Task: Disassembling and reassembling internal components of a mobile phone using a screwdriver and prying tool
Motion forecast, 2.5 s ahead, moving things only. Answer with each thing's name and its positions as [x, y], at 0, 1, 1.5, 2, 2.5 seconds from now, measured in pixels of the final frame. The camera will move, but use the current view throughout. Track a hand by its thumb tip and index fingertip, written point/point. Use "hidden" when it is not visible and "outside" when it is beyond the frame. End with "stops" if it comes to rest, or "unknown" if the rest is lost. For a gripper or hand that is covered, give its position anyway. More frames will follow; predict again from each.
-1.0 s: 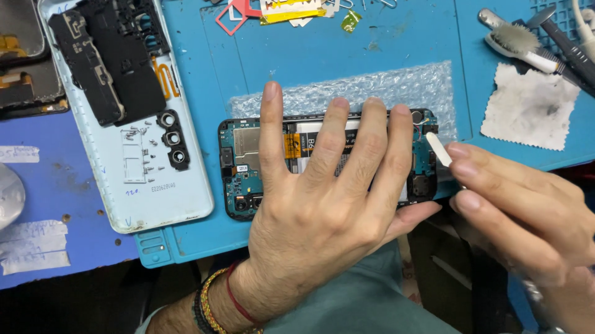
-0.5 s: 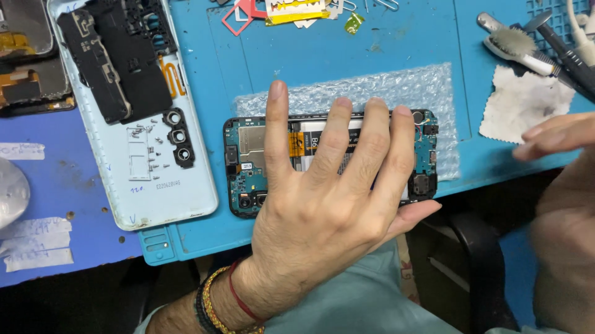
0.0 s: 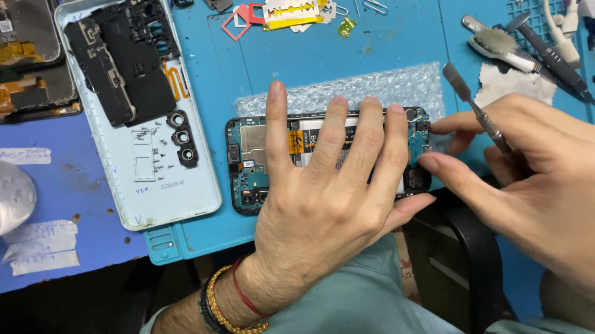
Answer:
metal prying tool: [483, 119] [506, 96] [490, 98] [468, 101] [464, 107]
small green circuit board: [419, 144] [433, 106] [435, 107] [445, 104] [448, 105]
left hand: [440, 186]/[390, 108] [439, 186]/[391, 110] [411, 105]/[405, 129] [452, 108]/[426, 131] [463, 114]/[435, 89]
right hand: [424, 151]/[436, 120] [452, 102]/[441, 84] [441, 114]/[444, 90] [441, 114]/[445, 91] [443, 116]/[445, 108]

